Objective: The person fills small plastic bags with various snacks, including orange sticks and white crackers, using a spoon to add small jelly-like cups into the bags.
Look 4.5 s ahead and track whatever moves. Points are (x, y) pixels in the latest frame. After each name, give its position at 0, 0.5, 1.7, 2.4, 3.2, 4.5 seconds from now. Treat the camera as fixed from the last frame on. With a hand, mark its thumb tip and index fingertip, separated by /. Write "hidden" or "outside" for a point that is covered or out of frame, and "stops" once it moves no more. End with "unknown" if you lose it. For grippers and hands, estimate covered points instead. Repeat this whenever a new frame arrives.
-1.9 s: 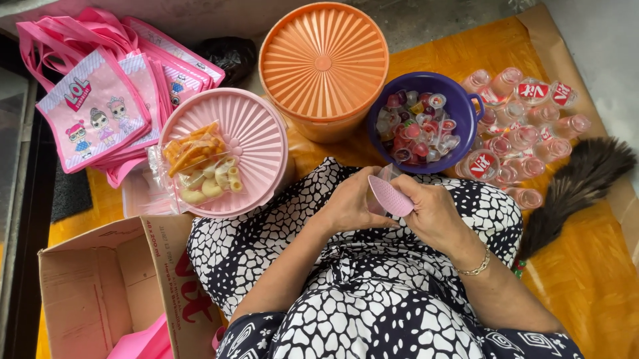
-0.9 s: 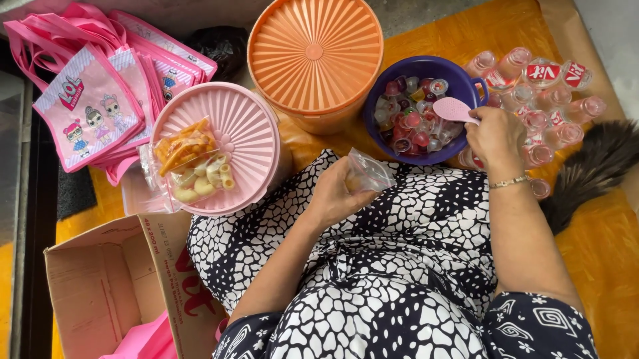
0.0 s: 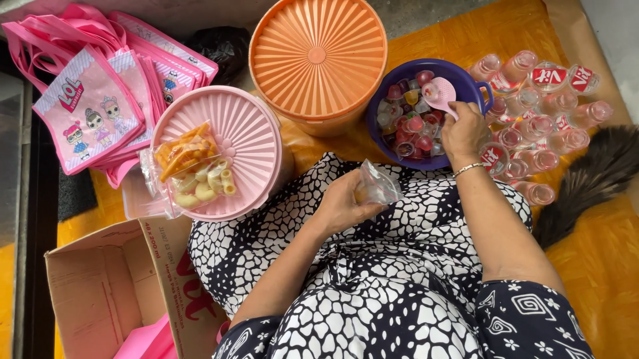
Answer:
pink plastic spoon: (443, 99) (443, 96) (410, 182) (466, 132) (412, 94) (326, 66)
small clear plastic zip bag: (376, 185) (373, 181) (366, 198) (346, 202) (334, 210) (341, 219)
left hand: (386, 206)/(370, 190) (385, 202)/(364, 187) (362, 218)/(361, 204) (349, 214)/(362, 186) (336, 204)/(337, 205) (349, 246)/(346, 222)
right hand: (449, 117)/(450, 107) (448, 118)/(452, 105) (441, 194)/(429, 184) (481, 154)/(487, 137) (423, 124)/(421, 112) (356, 203)/(354, 200)

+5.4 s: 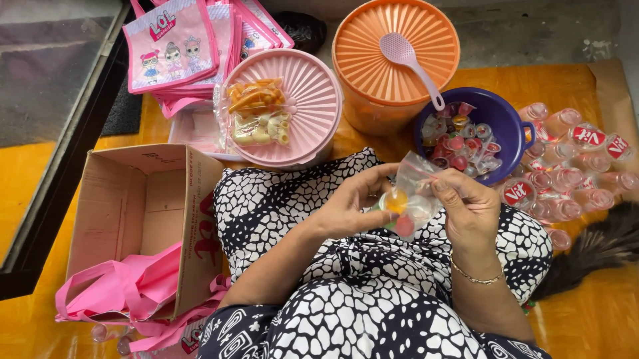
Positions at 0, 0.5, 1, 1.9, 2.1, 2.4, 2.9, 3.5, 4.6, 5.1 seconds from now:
small clear plastic zip bag: (409, 197) (389, 211) (384, 206) (377, 214) (379, 216) (375, 210) (371, 210) (369, 206) stops
left hand: (398, 217)/(406, 170) (388, 194)/(394, 193) (376, 192)/(380, 193) (377, 202)/(382, 199) (379, 202)/(383, 202) (369, 194)/(374, 196) (374, 207)/(377, 195) (371, 199)/(372, 201) (366, 197)/(370, 198) (366, 196)/(370, 193)
right hand: (435, 180)/(425, 185) (406, 195)/(396, 202) (396, 195)/(399, 194) (385, 205)/(389, 207) (387, 205)/(388, 209) (388, 205)/(390, 200) (387, 203)/(390, 208) (397, 197)/(397, 204) (392, 199)/(391, 202) (386, 194)/(386, 200)

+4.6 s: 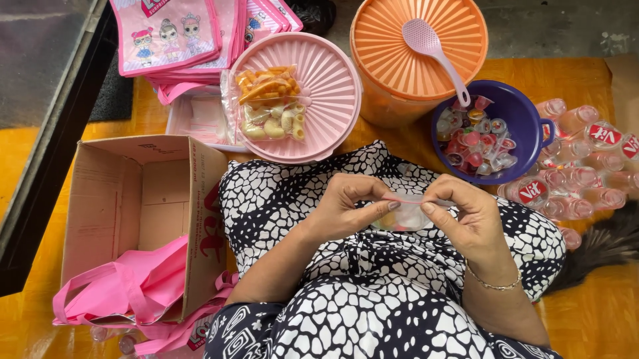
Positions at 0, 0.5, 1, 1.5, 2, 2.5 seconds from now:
left hand: (397, 203)/(401, 206) (396, 202)/(400, 199) (398, 202)/(402, 202) (400, 206)/(405, 208) (403, 206)/(404, 206) (391, 190)/(392, 191)
right hand: (422, 206)/(421, 208) (415, 199)/(414, 205) (405, 206)/(405, 216) (405, 207)/(407, 215) (405, 206)/(407, 211) (408, 196)/(425, 214)

